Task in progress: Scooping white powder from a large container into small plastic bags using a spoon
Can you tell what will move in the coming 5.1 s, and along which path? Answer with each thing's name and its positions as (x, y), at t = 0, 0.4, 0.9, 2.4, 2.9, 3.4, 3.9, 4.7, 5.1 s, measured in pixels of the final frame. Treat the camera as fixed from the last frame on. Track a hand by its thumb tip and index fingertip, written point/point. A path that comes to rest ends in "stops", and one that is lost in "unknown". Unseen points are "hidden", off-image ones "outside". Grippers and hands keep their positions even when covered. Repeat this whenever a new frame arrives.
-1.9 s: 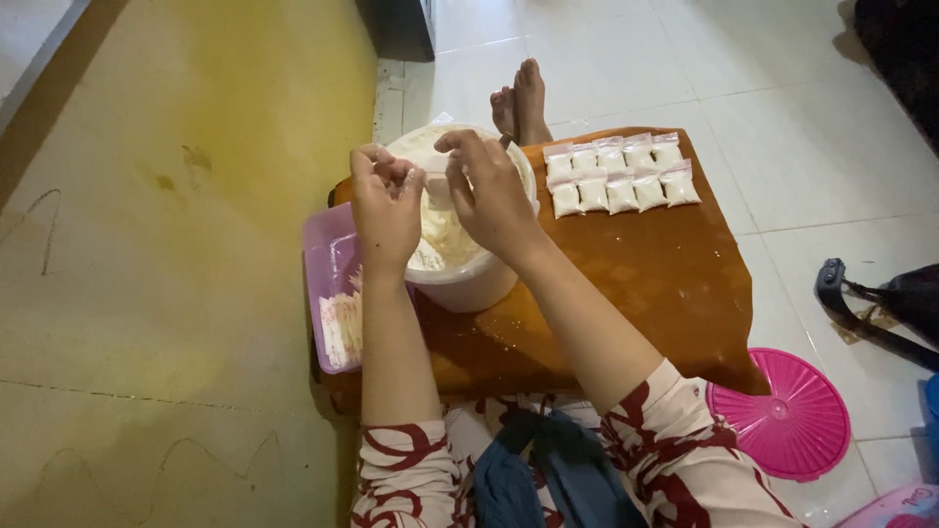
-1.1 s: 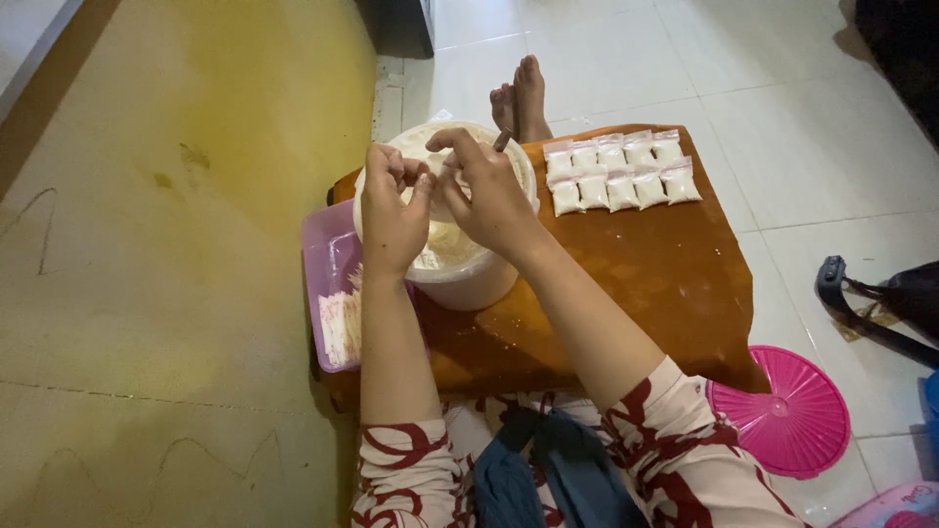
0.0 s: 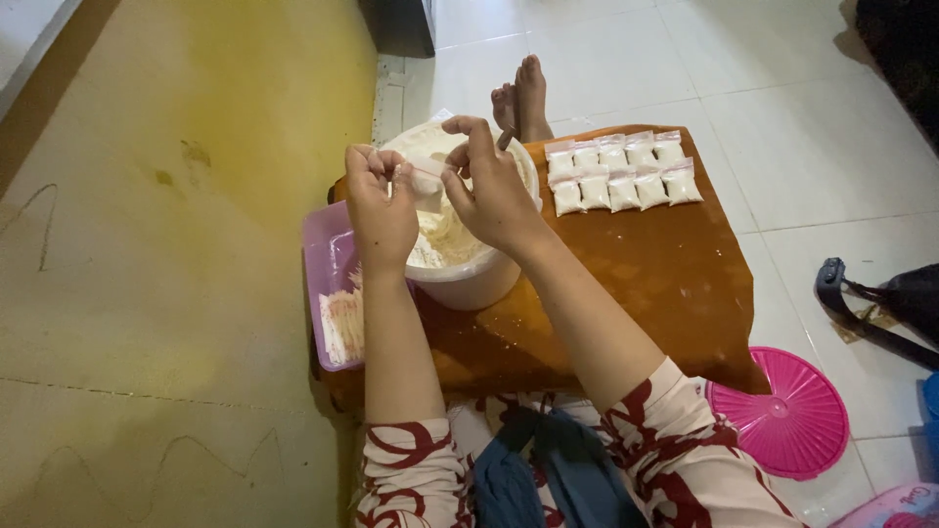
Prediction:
left hand: (404, 166)/(381, 175) (416, 169)/(391, 170) (423, 173)/(400, 171) (406, 167)/(384, 171) (410, 168)/(386, 172) (429, 176)/(406, 167) (427, 177)/(407, 174) (427, 178)/(403, 174) (414, 169)/(386, 176)
right hand: (452, 176)/(448, 130) (456, 173)/(449, 139) (447, 177)/(444, 140) (453, 176)/(448, 143) stops

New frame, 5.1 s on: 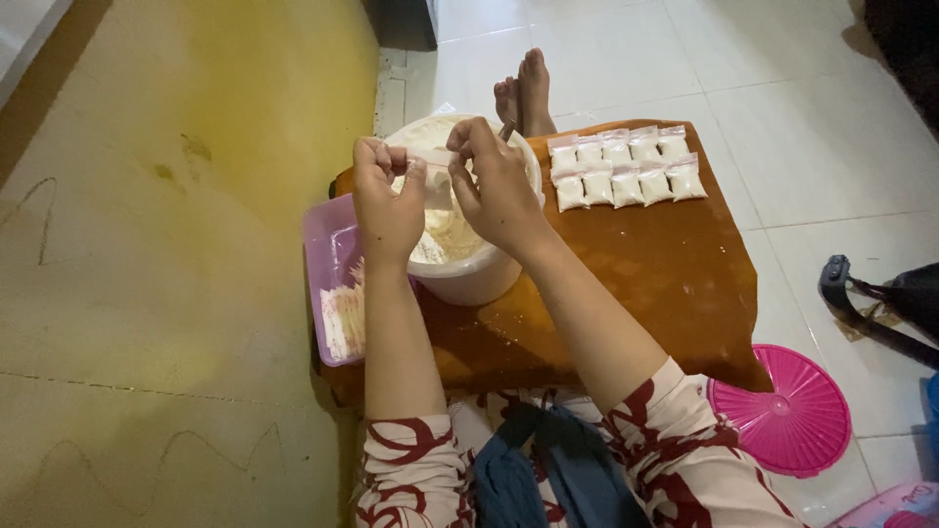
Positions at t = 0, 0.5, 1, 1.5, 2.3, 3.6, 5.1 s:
small clear zip bag of white powder: (437, 177) (438, 177) (442, 182) (437, 179) (428, 185) (650, 130) (553, 160)
left hand: (418, 163)/(390, 170) (414, 164)/(391, 167) (430, 172)/(413, 168) (415, 162)/(398, 166) (402, 159)/(388, 173) (429, 239)/(424, 222) (423, 248)/(411, 232)
right hand: (456, 166)/(451, 145) (456, 164)/(450, 138) (449, 172)/(447, 150) (452, 172)/(451, 152) (432, 179)/(439, 137) (637, 149)/(707, 110) (559, 163)/(564, 170)

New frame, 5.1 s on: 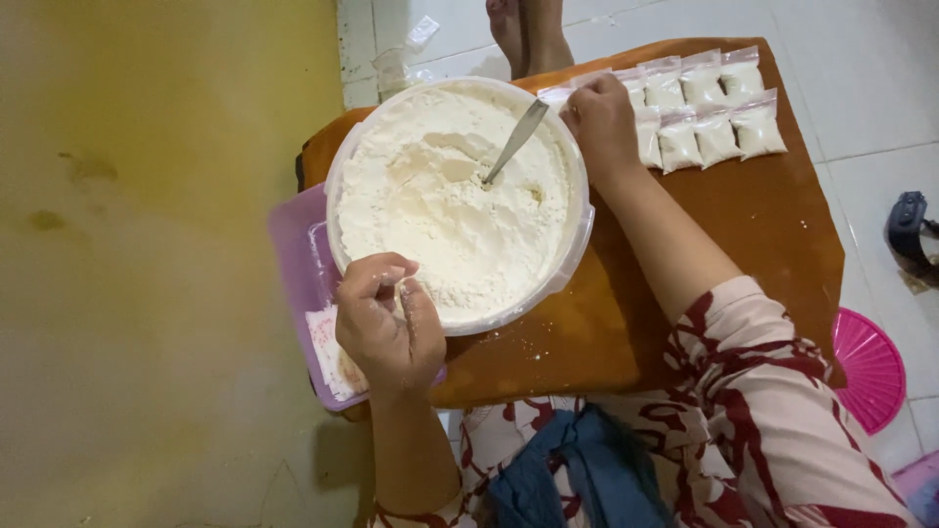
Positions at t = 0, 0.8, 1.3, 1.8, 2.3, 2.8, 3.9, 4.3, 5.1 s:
small clear zip bag of white powder: (558, 103) (577, 133) stops
small clear zip bag: hidden hidden hidden hidden hidden (349, 294) (468, 255) (458, 229) (455, 223)
left hand: (412, 285)/(393, 275) (382, 309)/(375, 295) (364, 325)/(330, 327) (320, 341)/(317, 322) (334, 288)/(339, 276) (336, 284)/(340, 280) (465, 197)/(426, 189) (420, 206)/(392, 182) (421, 202)/(396, 171)
right hand: (567, 110)/(574, 119) (407, 264)/(422, 259) (442, 211)/(456, 209) (461, 201)/(477, 203) (459, 206)/(477, 211) (456, 208)/(476, 211) (466, 208)/(469, 189) (477, 187)/(477, 164) (481, 193)/(458, 173)

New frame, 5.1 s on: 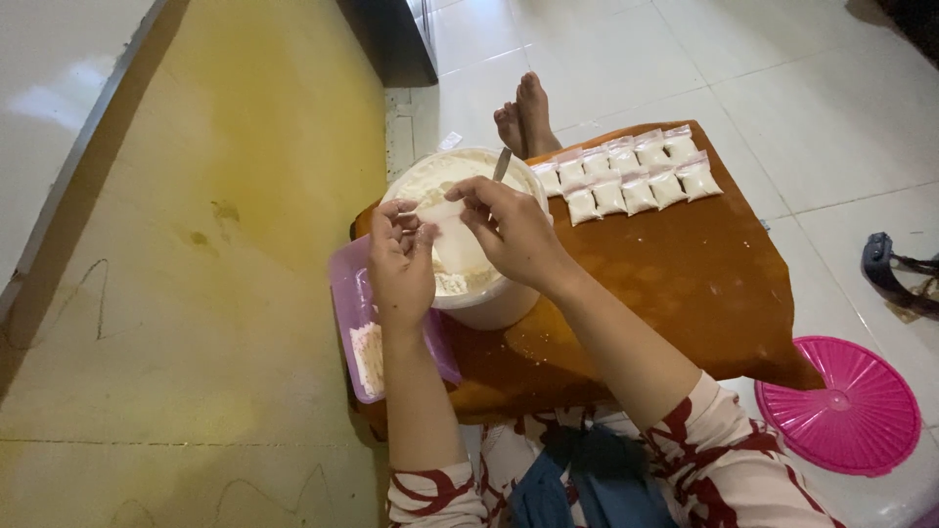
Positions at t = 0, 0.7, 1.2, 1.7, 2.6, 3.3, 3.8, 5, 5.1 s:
small clear zip bag: (452, 238) (450, 244) (452, 222) (451, 210) (448, 212) (450, 214) (440, 211) (417, 214) (420, 214)
long metal spoon: (500, 169) (500, 169) (500, 169) (500, 169) (500, 169) (500, 169) (500, 179) (513, 174) (537, 176)
left hand: (429, 224)/(412, 203) (429, 225)/(413, 202) (439, 226)/(418, 201) (479, 232)/(427, 179) (477, 226)/(445, 211) (472, 227)/(446, 216) (472, 207)/(432, 213) (449, 201)/(422, 212) (451, 202)/(422, 212)
right hand: (469, 214)/(451, 200) (453, 237)/(457, 230) (467, 200)/(480, 212) (466, 200)/(458, 216) (440, 243)/(450, 230) (442, 243)/(461, 230) (507, 184)/(498, 171) (511, 153)/(511, 154) (542, 148)/(543, 149)

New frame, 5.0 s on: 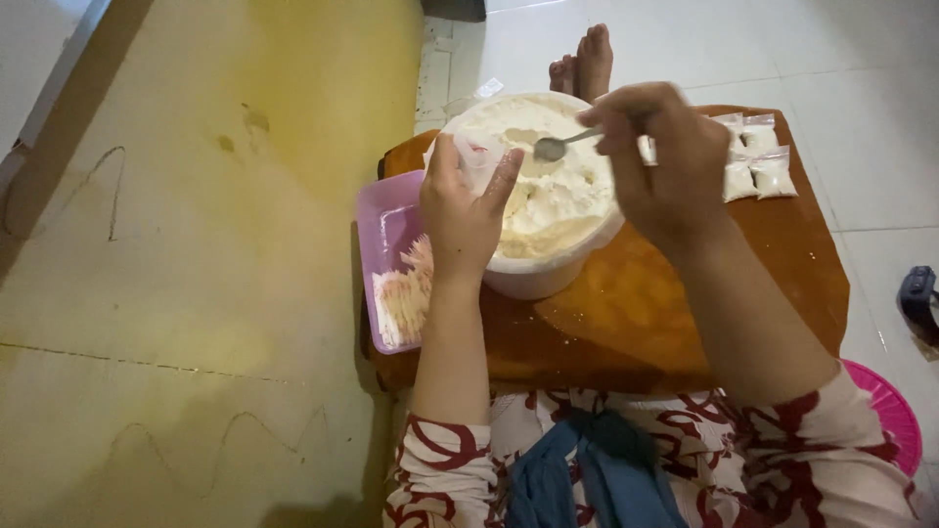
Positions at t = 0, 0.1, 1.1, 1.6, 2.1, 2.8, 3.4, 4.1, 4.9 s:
small clear zip bag: (478, 161) (481, 161) (530, 173) (537, 181) (528, 176) (530, 170) (532, 170) (535, 174) (525, 166)
long metal spoon: (582, 136) (610, 142) (657, 134) (684, 92) (583, 154) (657, 131) (650, 135) (666, 90) (662, 110)
left hand: (519, 152)/(482, 160) (520, 154)/(483, 160) (564, 191)/(521, 182) (569, 205)/(523, 194) (570, 195)/(525, 190) (566, 189)/(518, 188) (570, 189)/(521, 188) (569, 196)/(522, 193) (561, 182)/(520, 176)
right hand: (601, 108)/(603, 108) (642, 107)/(648, 106) (705, 56)/(710, 58) (768, 11)/outside (631, 111)/(643, 122) (689, 75)/(697, 76) (688, 61)/(697, 62) outside/(739, 14) (705, 51)/(730, 50)

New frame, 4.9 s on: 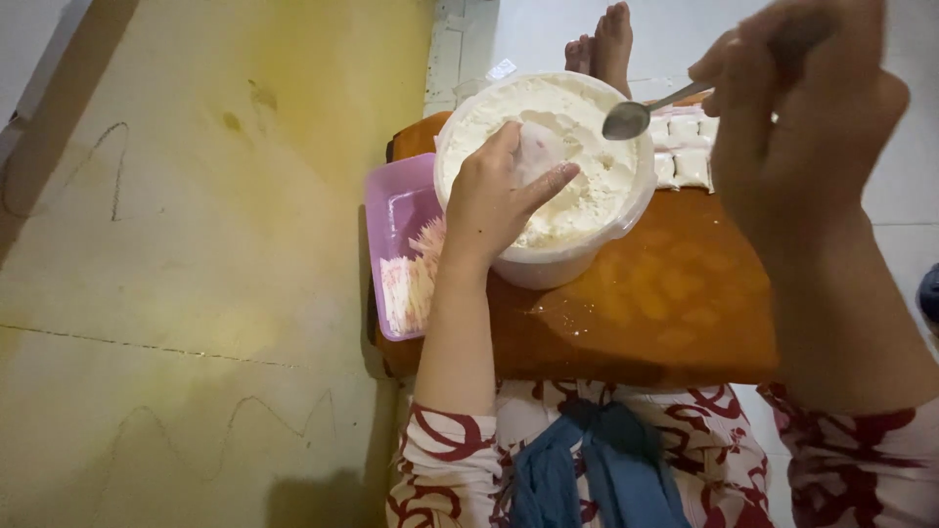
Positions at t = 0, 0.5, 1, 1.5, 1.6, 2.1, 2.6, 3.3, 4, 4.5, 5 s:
long metal spoon: (687, 92) (656, 117) (672, 112) (690, 70) (675, 73) (588, 138) (664, 106) (663, 115) (690, 77) (585, 136) (669, 107)
left hand: (575, 169)/(531, 162) (583, 172)/(536, 164) (581, 176)/(536, 170) (582, 185)/(534, 183) (581, 184)/(530, 185) (581, 179)/(543, 158) (578, 178)/(535, 164) (581, 178)/(538, 173) (580, 185)/(535, 184) (576, 181)/(542, 162) (572, 173)/(533, 162)
right hand: (740, 25)/(771, 24) (673, 61)/(689, 60) (712, 26)/(716, 29) outside outside (606, 131)/(635, 130) (684, 56)/(711, 56) (689, 52)/(706, 51) outside/(758, 5) (611, 116)/(638, 117) (711, 40)/(727, 31)

